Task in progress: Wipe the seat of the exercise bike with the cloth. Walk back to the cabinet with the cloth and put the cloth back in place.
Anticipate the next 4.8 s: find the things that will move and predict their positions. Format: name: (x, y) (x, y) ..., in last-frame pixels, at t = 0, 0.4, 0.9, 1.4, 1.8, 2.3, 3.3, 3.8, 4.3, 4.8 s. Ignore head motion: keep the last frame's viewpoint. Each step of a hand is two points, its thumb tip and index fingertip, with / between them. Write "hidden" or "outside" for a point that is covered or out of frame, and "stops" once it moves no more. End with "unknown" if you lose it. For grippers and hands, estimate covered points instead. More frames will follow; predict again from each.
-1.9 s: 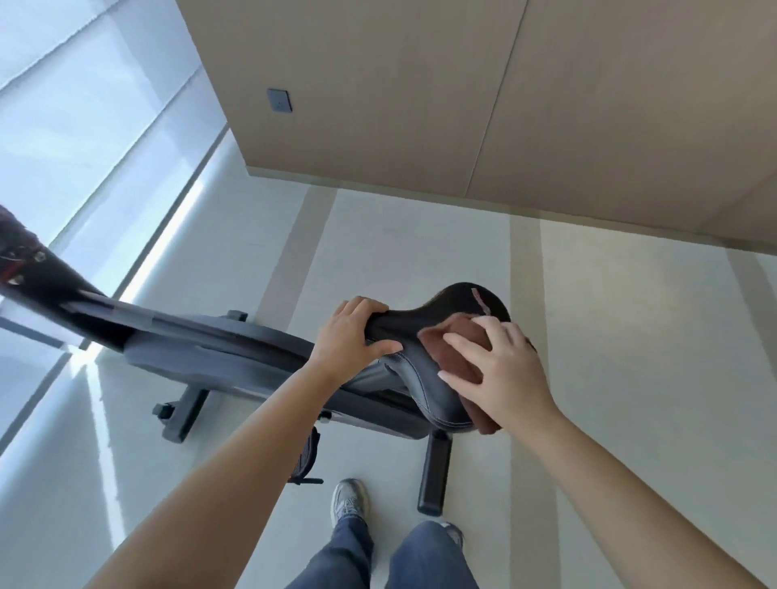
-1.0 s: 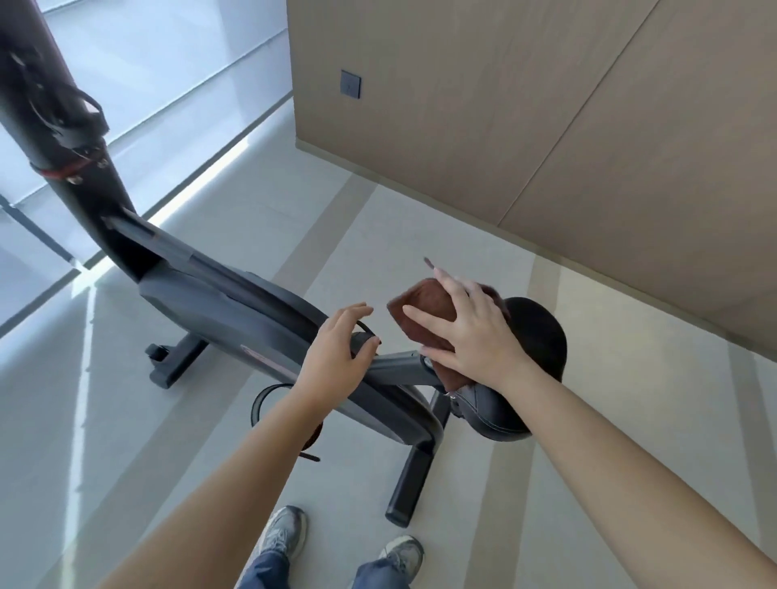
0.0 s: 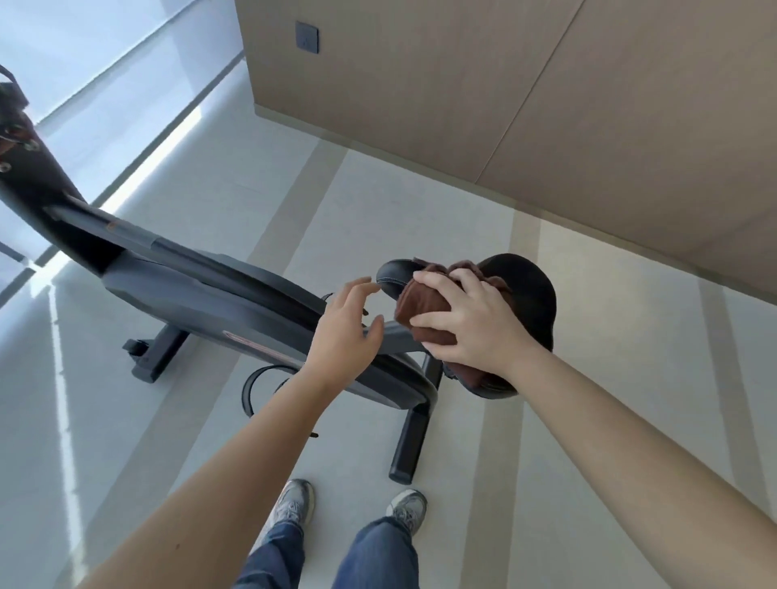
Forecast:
brown cloth: (439, 313) (476, 320) (521, 298) (513, 312) (511, 301) (513, 302) (566, 350) outside outside outside
left hand: (379, 311)/(379, 281) (427, 293)/(426, 251) (446, 309)/(444, 265) (446, 311)/(442, 268) (447, 312)/(443, 269) (448, 311)/(445, 269) (494, 327)/(503, 291) (701, 466)/(728, 438) outside outside
right hand: (427, 339)/(420, 323) (456, 330)/(451, 306) (510, 291)/(520, 268) (496, 319)/(532, 275) (476, 310)/(531, 272) (469, 312)/(541, 275) (548, 345)/(588, 326) outside outside outside

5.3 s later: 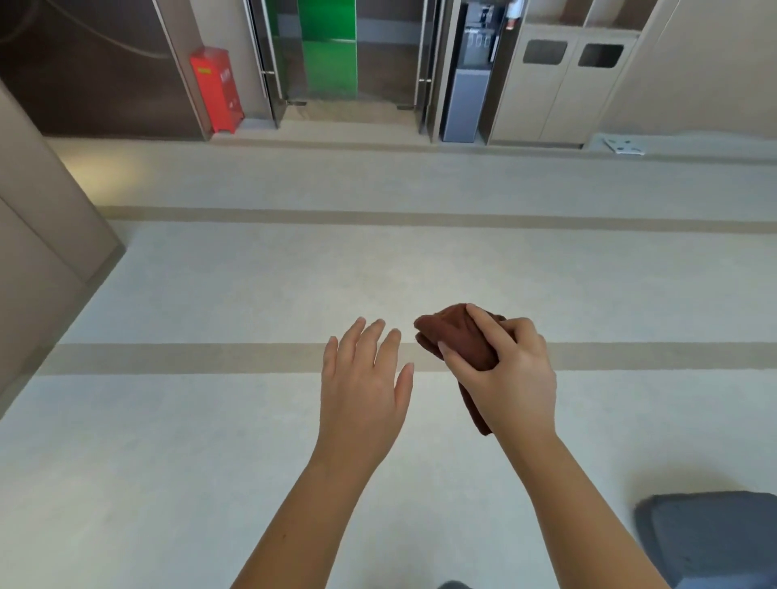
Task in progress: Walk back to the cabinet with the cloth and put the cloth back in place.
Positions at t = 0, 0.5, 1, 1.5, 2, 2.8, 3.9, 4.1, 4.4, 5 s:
brown cloth: (461, 340) (478, 152) (458, 94) (445, 43) (493, 19) (511, 1) outside outside outside outside
left hand: (400, 369)/(389, 338) (438, 186)/(432, 170) (430, 123)/(426, 113) (424, 71)/(422, 64) (473, 24)/(470, 18) (497, 15)/(495, 12) outside outside outside outside
right hand: (442, 344)/(468, 306) (467, 165)/(487, 152) (451, 109)/(466, 102) (442, 56)/(455, 51) (490, 28)/(501, 25) (508, 10)/(516, 7) outside outside outside outside

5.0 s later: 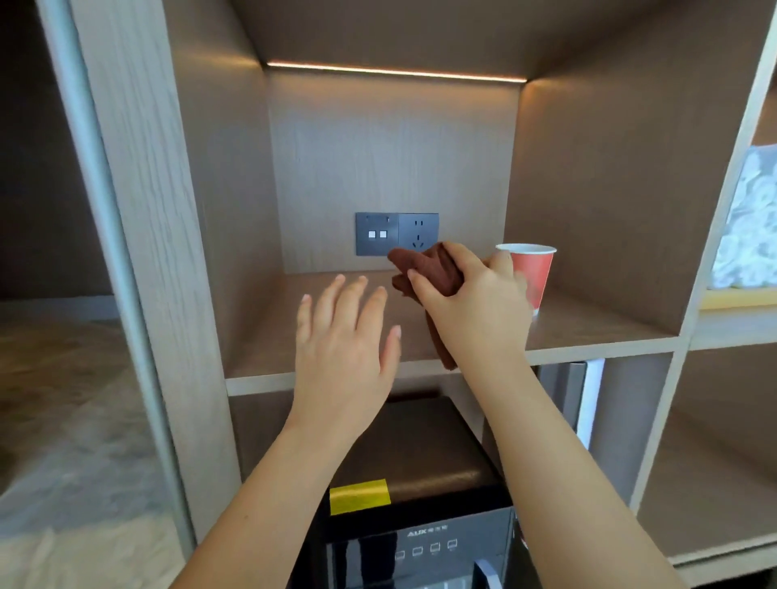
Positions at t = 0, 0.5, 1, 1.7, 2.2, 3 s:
brown cloth: (430, 277) (394, 296) (398, 305) (325, 309) (282, 306) (319, 311)
left hand: (388, 331)/(375, 296) (370, 320)/(351, 300) (370, 326)/(351, 304) (291, 346)/(240, 284) (291, 347)/(226, 283) (375, 381)/(351, 348)
right hand: (414, 266)/(446, 238) (369, 295)/(402, 274) (373, 320)/(399, 279) (313, 336)/(315, 284) (260, 334)/(268, 285) (403, 368)/(399, 331)

